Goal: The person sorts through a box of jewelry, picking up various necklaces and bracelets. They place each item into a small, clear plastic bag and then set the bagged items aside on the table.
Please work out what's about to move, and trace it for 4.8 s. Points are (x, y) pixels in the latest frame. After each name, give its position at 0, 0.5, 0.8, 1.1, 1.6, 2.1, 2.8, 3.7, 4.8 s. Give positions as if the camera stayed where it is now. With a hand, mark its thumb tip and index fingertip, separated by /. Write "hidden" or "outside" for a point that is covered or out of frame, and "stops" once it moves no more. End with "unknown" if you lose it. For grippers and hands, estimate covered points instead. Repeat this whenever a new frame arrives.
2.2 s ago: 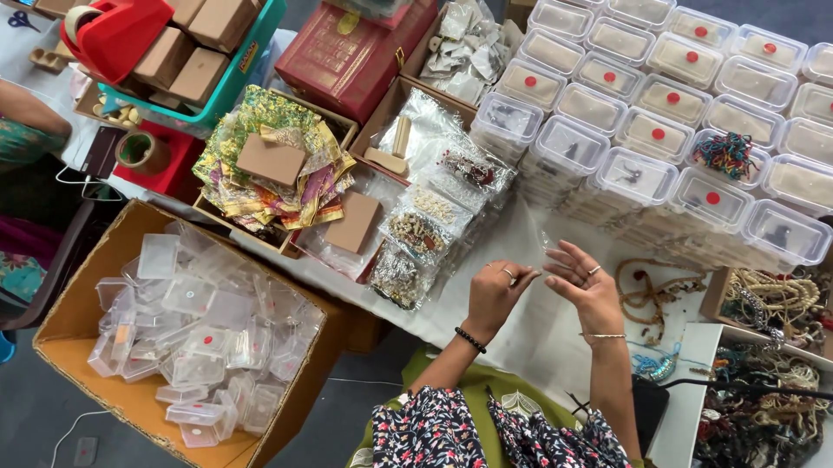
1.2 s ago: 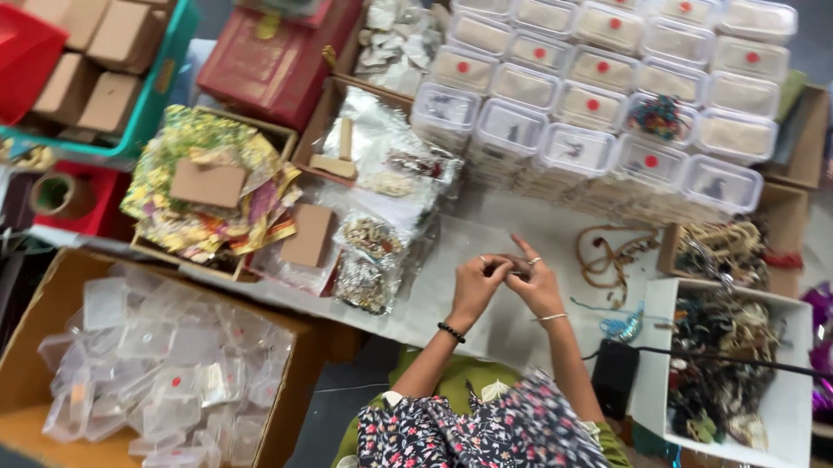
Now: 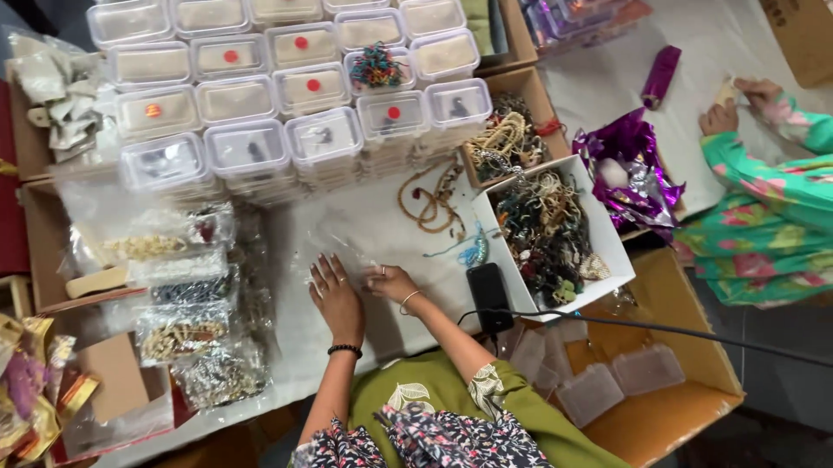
small clear plastic bag: (335, 255) (324, 259) (321, 263) (324, 265) (322, 268) (321, 267) (322, 267) (333, 267) (331, 271)
tan wooden bead necklace: (428, 204) (428, 204) (422, 200) (434, 203) (429, 212) (415, 231) (414, 231) (406, 243) (382, 253)
left hand: (348, 285)/(329, 257) (342, 297)/(342, 263) (343, 297)/(342, 263) (342, 295)/(341, 264) (342, 296)/(342, 265) (341, 297)/(342, 264) (342, 297)/(342, 263) (339, 294)/(380, 257) (337, 294)/(378, 254)
right hand: (370, 280)/(362, 270) (426, 238)/(430, 220) (429, 224)/(431, 222) (471, 192)/(456, 198) (448, 177)/(429, 176) (410, 282)/(416, 283) (423, 213)/(419, 193) (417, 220)/(416, 207) (397, 248)/(386, 247)

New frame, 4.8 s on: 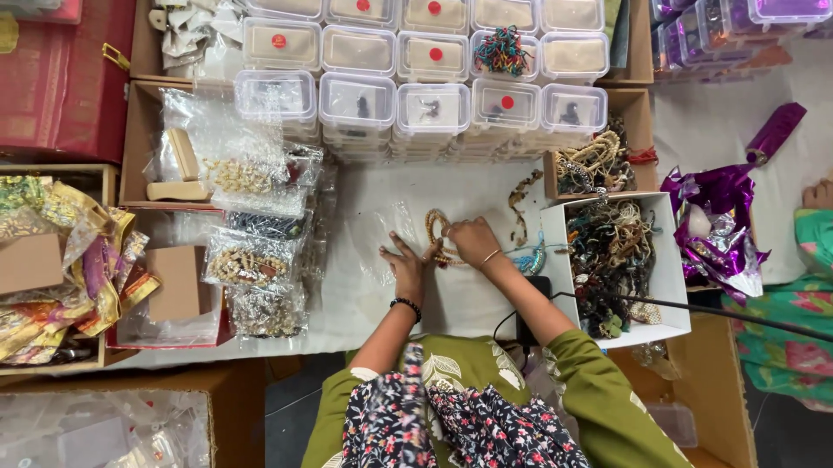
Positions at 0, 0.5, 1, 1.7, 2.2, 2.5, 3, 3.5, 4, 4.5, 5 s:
tan wooden bead necklace: (439, 237) (457, 233) (449, 233) (430, 245) (428, 238) (434, 236) (454, 225) (430, 247) (403, 245) (406, 254) (396, 249)
left hand: (390, 263)/(440, 237) (408, 262)/(440, 238) (408, 260)/(434, 233) (404, 257)/(420, 237) (400, 261)/(419, 241) (389, 268)/(397, 249) (400, 259)/(398, 240) (396, 244)/(399, 244) (404, 254)/(400, 237) (392, 258)/(389, 239) (406, 260)/(404, 237)
right hand: (459, 236)/(448, 232) (474, 231)/(477, 206) (475, 235)/(470, 227) (421, 245)/(420, 234) (433, 225)/(419, 213) (444, 222)/(440, 213) (457, 225)/(455, 194) (430, 246)/(428, 239) (410, 240)/(414, 236) (402, 254)/(399, 239) (413, 244)/(419, 239)

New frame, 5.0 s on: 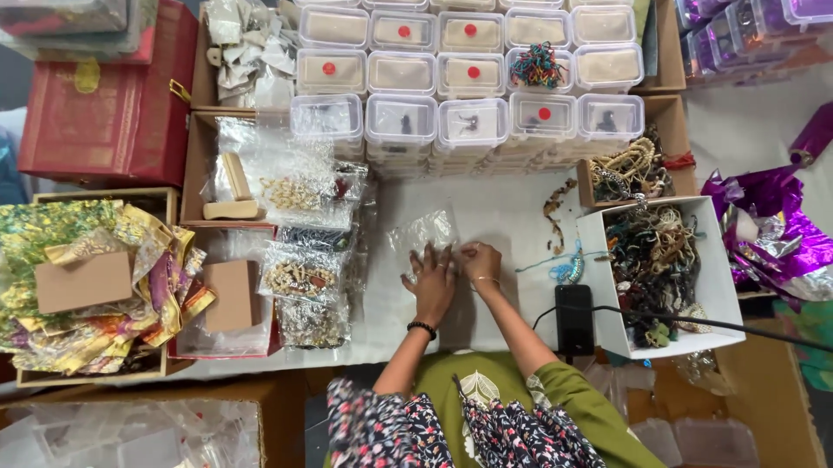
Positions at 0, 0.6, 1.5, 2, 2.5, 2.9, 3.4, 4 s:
small clear plastic bag: (424, 239) (431, 236) (428, 237) (430, 241) (429, 242) (426, 245) (425, 251) (446, 229)
tan wooden bead necklace: (442, 259) (430, 253) (426, 249) (426, 247) (430, 249) (423, 248) (420, 249) (439, 217)
left hand: (453, 269)/(449, 248) (455, 273)/(453, 250) (455, 270)/(452, 250) (432, 268)/(432, 254) (424, 265)/(393, 251) (416, 280)/(401, 260) (413, 286)/(404, 267) (430, 274)/(412, 243)
right hand: (457, 255)/(463, 250) (459, 254)/(460, 251) (465, 251)/(445, 252) (459, 240)/(432, 247) (451, 261)/(446, 255) (443, 264)/(439, 257) (455, 266)/(446, 263) (488, 248)/(480, 251)

